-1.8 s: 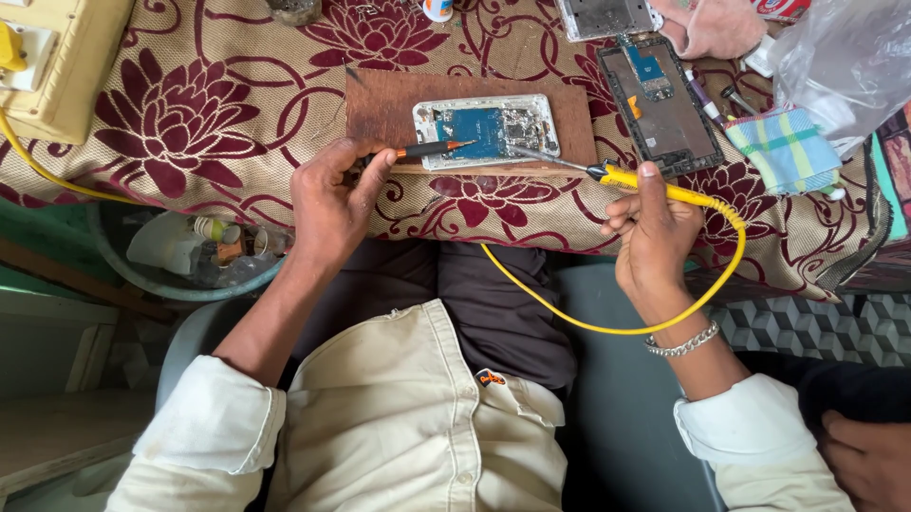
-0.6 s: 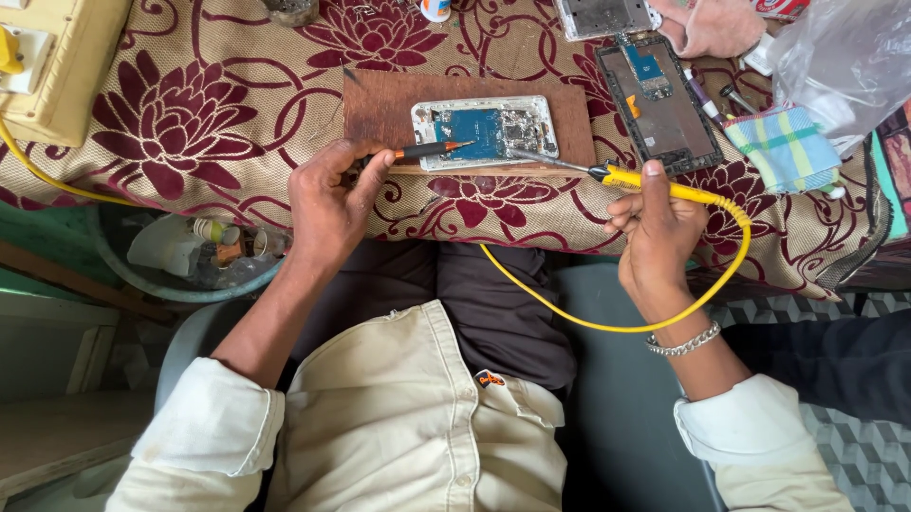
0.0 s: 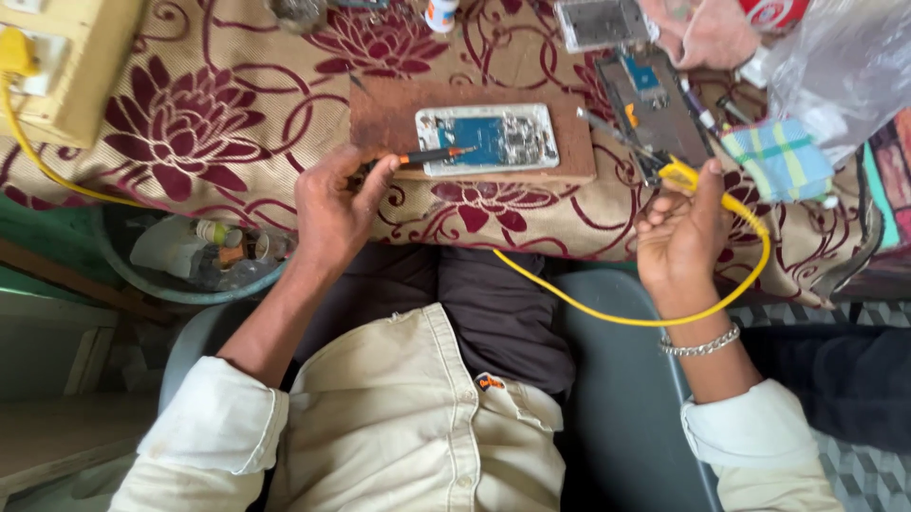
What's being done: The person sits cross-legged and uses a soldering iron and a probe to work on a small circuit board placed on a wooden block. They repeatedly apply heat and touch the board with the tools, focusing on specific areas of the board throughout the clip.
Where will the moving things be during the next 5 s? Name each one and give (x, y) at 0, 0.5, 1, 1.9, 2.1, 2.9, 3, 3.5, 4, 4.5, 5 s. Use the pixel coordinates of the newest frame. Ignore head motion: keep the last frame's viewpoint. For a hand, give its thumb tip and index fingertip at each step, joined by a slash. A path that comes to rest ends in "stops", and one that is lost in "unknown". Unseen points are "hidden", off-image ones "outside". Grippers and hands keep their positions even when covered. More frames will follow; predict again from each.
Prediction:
yellow soldering iron: (675, 171) (651, 135) (642, 140) (628, 148) (631, 149) (630, 147) (629, 150) (646, 148) (623, 155) (633, 146) (638, 146)
black and orange probe: (424, 155) (429, 156) (429, 156) (430, 157) (441, 146) (451, 143) (442, 145) (420, 148) (408, 147) (418, 152) (418, 153)
left hand: (397, 164)/(385, 158) (402, 165)/(391, 156) (404, 165)/(391, 155) (405, 167)/(392, 157) (419, 154)/(398, 158) (440, 167)/(424, 151) (426, 167)/(414, 157) (403, 160)/(399, 156) (383, 155)/(387, 152) (395, 160)/(398, 151) (396, 160)/(400, 152)
right hand: (723, 162)/(675, 182) (697, 108)/(670, 142) (686, 115)/(659, 141) (676, 131)/(644, 168) (676, 133)/(643, 172) (657, 142)/(637, 153) (654, 144)/(636, 152) (693, 141)/(652, 154) (656, 135)/(632, 152) (671, 133)/(636, 161) (679, 134)/(641, 149)

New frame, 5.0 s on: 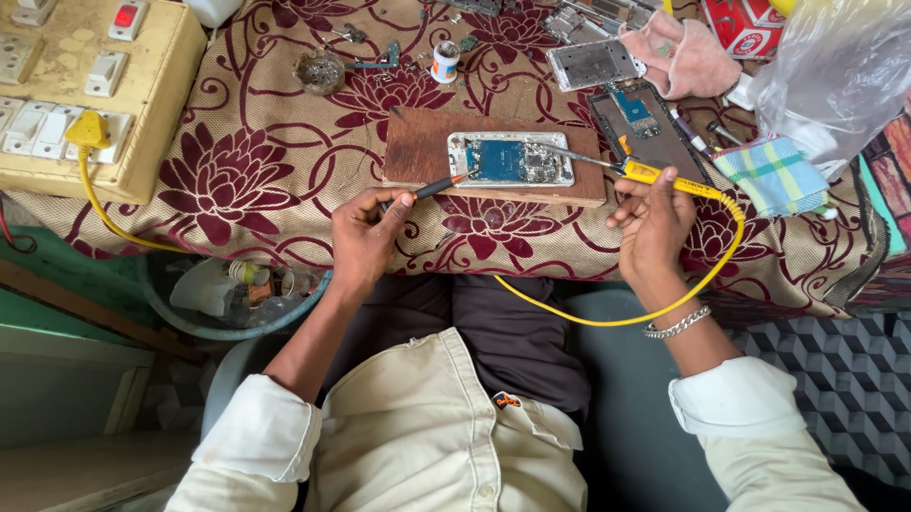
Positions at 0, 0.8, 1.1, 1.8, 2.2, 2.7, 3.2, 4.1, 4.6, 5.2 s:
yellow soldering iron: (638, 171) (620, 146) (608, 146) (591, 156) (620, 156) (644, 167) (583, 176) stops
left hand: (410, 197)/(413, 190) (415, 201)/(415, 198) (417, 201)/(417, 198) (421, 202)/(418, 197) (422, 203)/(419, 198) (420, 203)/(417, 198) (421, 204)/(419, 196) stops
right hand: (675, 158)/(641, 173) (652, 141)/(634, 139) (628, 142)/(623, 134) (600, 165)/(605, 146) (666, 147)/(638, 149) (692, 158)/(658, 160) (609, 182)/(598, 162) (593, 182)/(586, 167) (603, 180)/(593, 169) (601, 183)/(595, 168)

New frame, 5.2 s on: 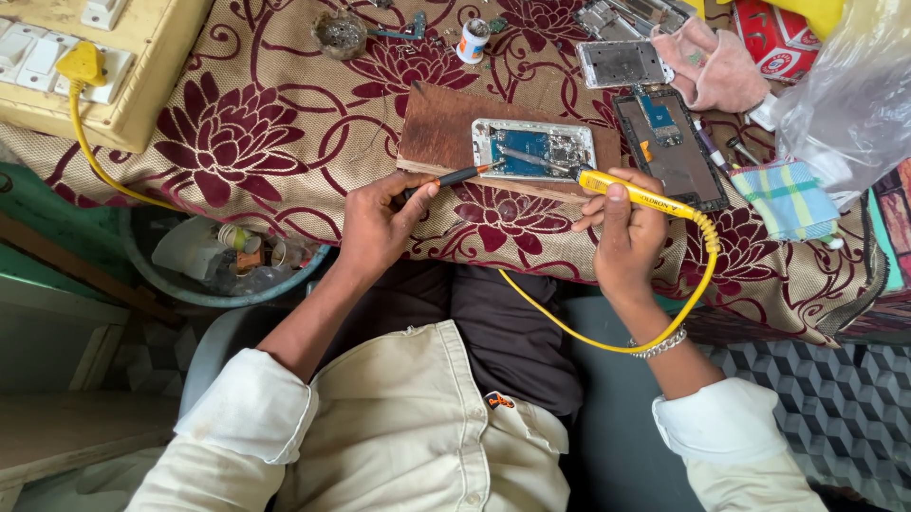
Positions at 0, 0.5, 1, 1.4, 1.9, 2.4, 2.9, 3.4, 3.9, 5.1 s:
yellow soldering iron: (596, 179) (596, 180) (595, 183) (595, 182) (595, 182) (603, 179) (661, 179) (653, 190) (637, 199) (666, 185)
right hand: (615, 187)/(609, 171) (617, 190)/(611, 171) (617, 193)/(610, 175) (617, 191)/(612, 174) (616, 195)/(613, 174) (627, 191)/(622, 172) (703, 192)/(684, 177) (696, 192)/(679, 182) (671, 202)/(662, 194) (714, 178)/(673, 188)

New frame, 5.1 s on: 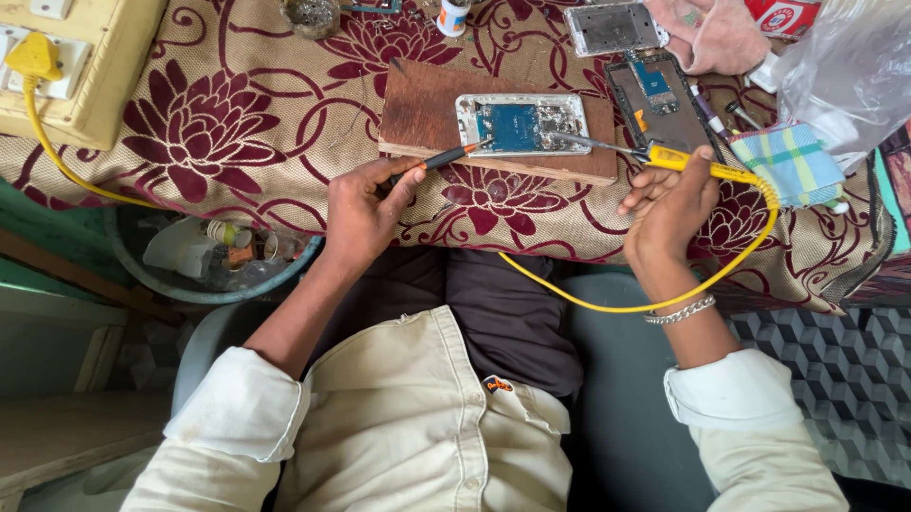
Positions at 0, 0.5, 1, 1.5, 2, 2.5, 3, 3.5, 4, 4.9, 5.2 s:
yellow soldering iron: (663, 156) (655, 156) (656, 155) (659, 153) (654, 153) (652, 156) (658, 158) (681, 151) stops
right hand: (713, 146)/(671, 159) (703, 145)/(663, 161) (707, 148)/(665, 162) (707, 143)/(668, 166) (700, 145)/(664, 167) (698, 145)/(664, 167) (702, 143)/(667, 168) (738, 139)/(694, 158) (733, 139)/(696, 146) stops

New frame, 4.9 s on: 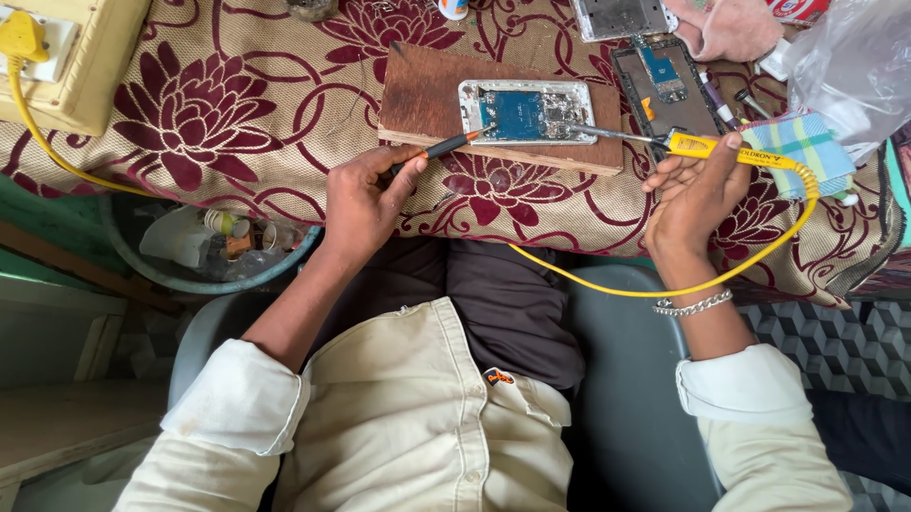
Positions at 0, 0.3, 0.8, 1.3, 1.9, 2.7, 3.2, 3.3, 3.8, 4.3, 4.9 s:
right hand: (744, 132)/(707, 138) (742, 131)/(705, 140) (744, 133)/(708, 139) (749, 137)/(713, 138) (743, 140)/(708, 136) (748, 141)/(716, 134) (745, 144)/(712, 135) (738, 145)/(708, 136) (734, 149)/(704, 145) (730, 153)/(703, 148) (716, 150)/(698, 138)

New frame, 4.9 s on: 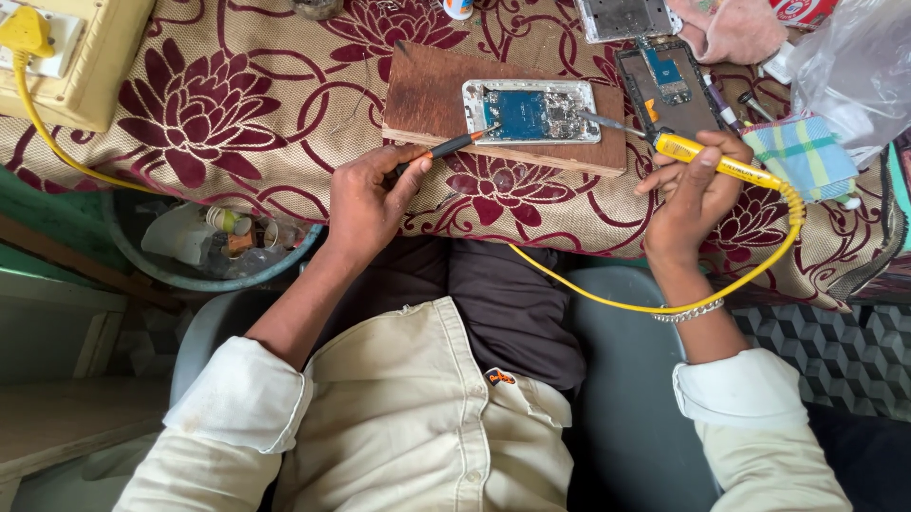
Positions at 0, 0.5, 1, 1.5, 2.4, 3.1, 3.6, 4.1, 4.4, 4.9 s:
yellow soldering iron: (672, 145) (671, 147) (673, 149) (673, 145) (665, 154) (668, 156) (663, 162) stops
right hand: (719, 152)/(701, 140) (716, 156)/(698, 144) (733, 154)/(707, 142) (740, 138)/(700, 135) (730, 138)/(683, 142) (735, 152)/(695, 145) (720, 161)/(696, 152) (719, 171)/(698, 156) stops

